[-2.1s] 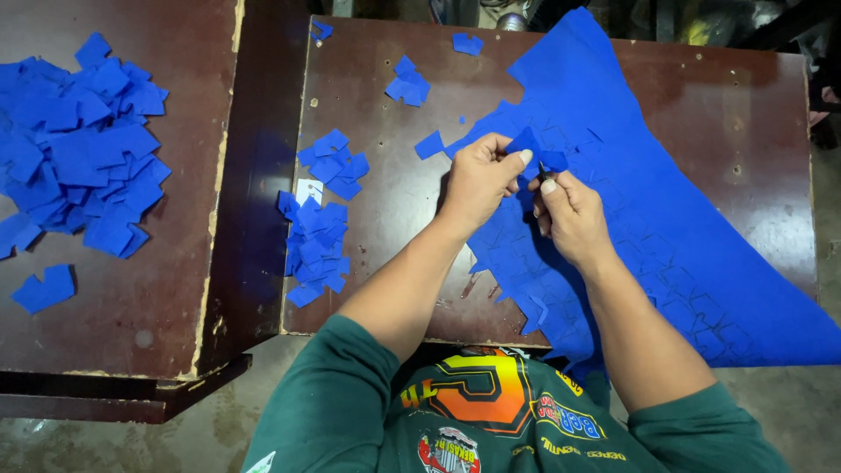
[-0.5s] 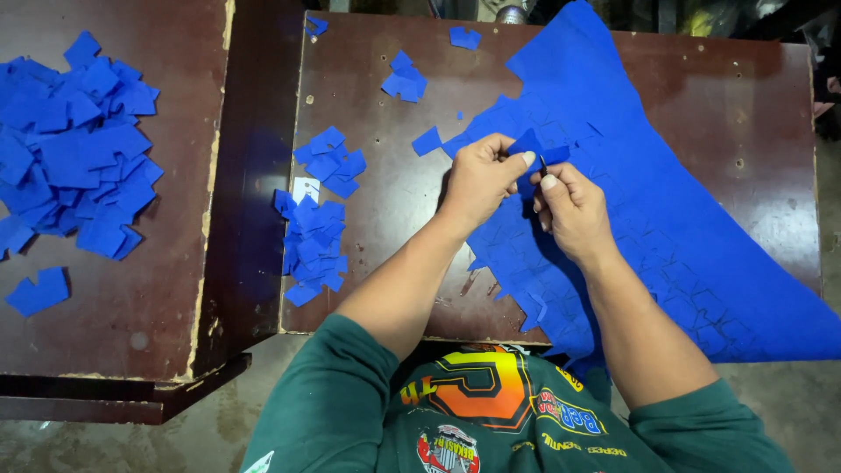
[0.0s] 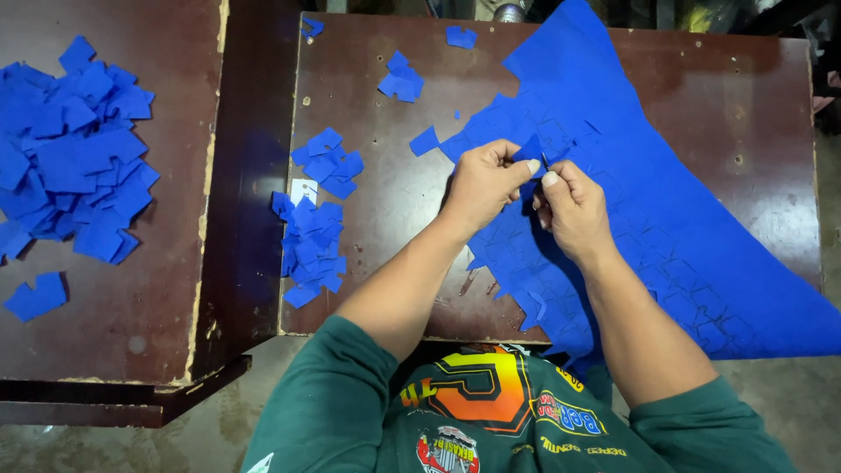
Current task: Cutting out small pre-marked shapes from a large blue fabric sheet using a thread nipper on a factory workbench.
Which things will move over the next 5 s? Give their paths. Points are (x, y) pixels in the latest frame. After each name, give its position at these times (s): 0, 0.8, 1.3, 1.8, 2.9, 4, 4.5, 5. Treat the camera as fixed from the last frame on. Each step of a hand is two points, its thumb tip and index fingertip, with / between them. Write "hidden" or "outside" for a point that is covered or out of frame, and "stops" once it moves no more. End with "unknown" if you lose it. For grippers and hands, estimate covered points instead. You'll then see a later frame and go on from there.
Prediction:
red-handled thread nipper: (547, 171) (585, 172) (575, 190) (578, 192) (564, 186) (579, 179) (592, 180) (582, 182)
small blue fabric cutout: (534, 152) (580, 152) (564, 155) hidden hidden hidden hidden hidden
small blue fabric cutout: hidden hidden hidden hidden (515, 136) (543, 163) (547, 172) (545, 170)
left hand: (528, 169)/(530, 166) (535, 204)/(537, 200) (510, 151)/(513, 143) (533, 179)/(537, 136) (494, 132)/(498, 135) (534, 182)/(541, 150) (532, 167)/(538, 165) (537, 174)/(536, 168)
right hand: (550, 173)/(538, 187) (559, 170)/(563, 162) (592, 156)/(567, 139) (596, 157)/(569, 180) (576, 169)/(560, 150) (550, 180)/(559, 162) (566, 170)/(577, 151) (552, 180)/(557, 177)

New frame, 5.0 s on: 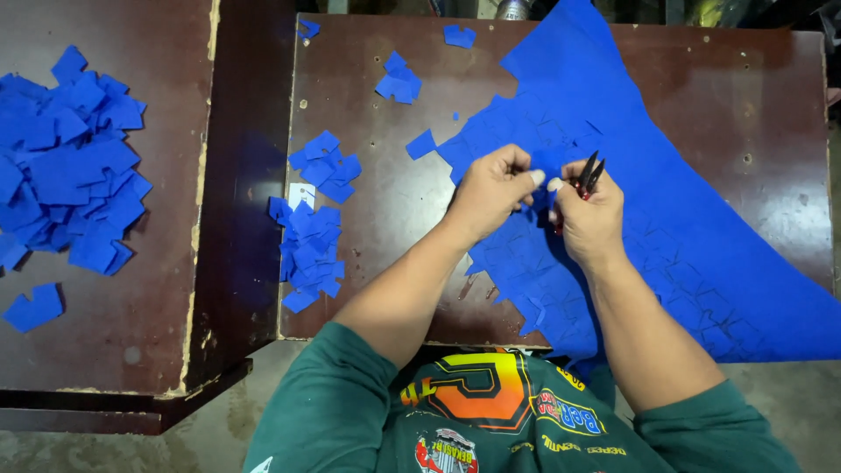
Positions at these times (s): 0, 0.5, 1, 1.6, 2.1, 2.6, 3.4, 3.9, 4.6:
red-handled thread nipper: (583, 185) (583, 192) (539, 190) (539, 179) (538, 178) (537, 178) (537, 177) (542, 175) (542, 185)
small blue fabric cutout: (545, 173) (536, 157) (533, 151) (536, 151) (536, 151) (537, 151) (540, 153) (526, 144) (531, 156)
left hand: (537, 178)/(536, 172) (520, 156)/(522, 152) (519, 150)/(522, 149) (523, 150)/(523, 152) (522, 149)/(522, 152) (522, 150)/(522, 151) (525, 154)/(526, 154) (512, 151)/(513, 143) (527, 157)/(523, 154)
right hand: (553, 183)/(558, 181) (606, 167)/(562, 153) (543, 189)/(523, 188) (543, 181)/(527, 187) (541, 180)/(528, 189) (539, 182)/(528, 191) (540, 181)/(528, 190) (544, 182)/(530, 183) (548, 183)/(530, 188)

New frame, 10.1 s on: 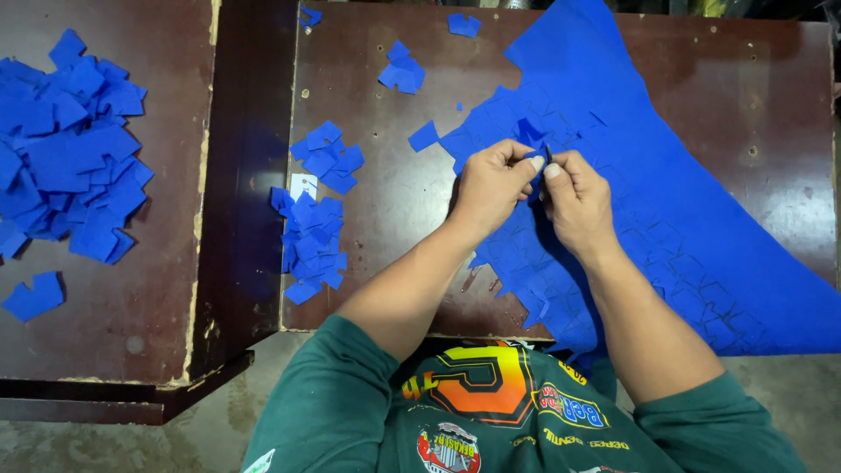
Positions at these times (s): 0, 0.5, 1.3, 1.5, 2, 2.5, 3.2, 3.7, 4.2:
red-handled thread nipper: (548, 164) (596, 170) (597, 174) (584, 179) (588, 172) (591, 170) (589, 174) (568, 184) (578, 186)
left hand: (536, 162)/(539, 158) (521, 170)/(547, 155) (522, 171)/(517, 172) (529, 163)/(529, 161) (548, 185)/(546, 171) (538, 186)/(542, 183) (541, 167)/(541, 165) (527, 151)/(533, 143) (531, 178)/(536, 162)
right hand: (554, 165)/(540, 171) (573, 161)/(578, 143) (568, 166)/(579, 146) (555, 182)/(557, 146) (561, 165)/(570, 163) (571, 163)/(571, 151) (555, 174)/(567, 167) (576, 164)/(556, 146) (593, 158)/(569, 145)

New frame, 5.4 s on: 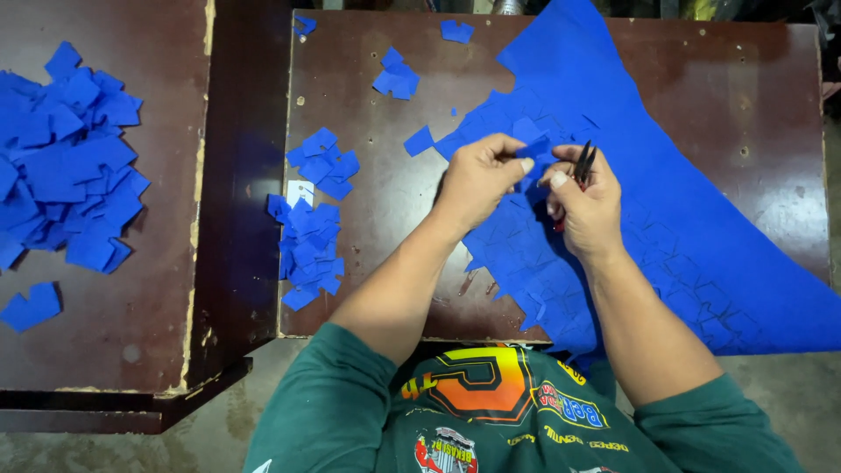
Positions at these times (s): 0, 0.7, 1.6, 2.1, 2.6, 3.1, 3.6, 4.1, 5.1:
red-handled thread nipper: (580, 179) (575, 178) (564, 184) (560, 187) (564, 182) (563, 178) (565, 172) (563, 179) (566, 194)
small blue fabric cutout: (536, 155) (524, 144) (528, 160) (527, 151) (511, 141) (491, 145) hidden hidden hidden
small blue fabric cutout: hidden hidden hidden hidden hidden hidden hidden (524, 193) (539, 159)
left hand: (526, 166)/(530, 152) (515, 162)/(510, 140) (513, 167)/(522, 171) (515, 152)/(527, 147) (501, 160)/(506, 148) (479, 155)/(482, 154) (484, 178)/(480, 176) (510, 199)/(512, 194) (530, 153)/(530, 150)
right hand: (552, 174)/(559, 152) (552, 175)/(557, 155) (572, 168)/(554, 151) (566, 168)/(550, 154) (568, 168)/(553, 155) (569, 168)/(555, 156) (558, 173)/(552, 155) (533, 189)/(542, 157) (576, 174)/(551, 155)

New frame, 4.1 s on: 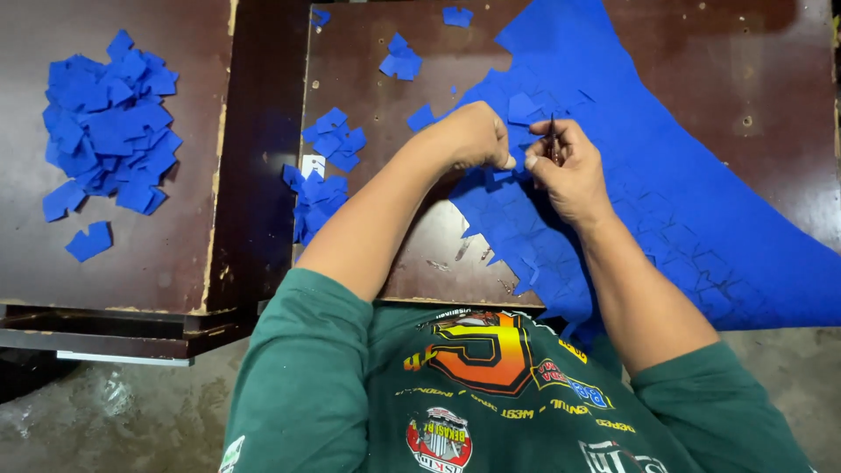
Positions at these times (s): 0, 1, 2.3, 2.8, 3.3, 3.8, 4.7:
red-handled thread nipper: (555, 150) (555, 161) (544, 141) (546, 140) (544, 139) (543, 137) (566, 154)
small blue fabric cutout: (516, 163) (528, 129) (534, 129) (535, 130) (535, 131) (534, 132) (478, 129)
left hand: (502, 167)/(504, 163) (519, 122)/(521, 121) (528, 126)/(530, 125) (530, 128)/(532, 126) (531, 131)/(533, 131) (527, 135)/(532, 133) (464, 142)/(472, 127)
right hand: (527, 160)/(534, 129) (562, 140)/(541, 125) (549, 141)/(528, 142) (550, 141)/(532, 144) (551, 141)/(533, 143) (552, 141)/(536, 145) (581, 124)/(565, 109)

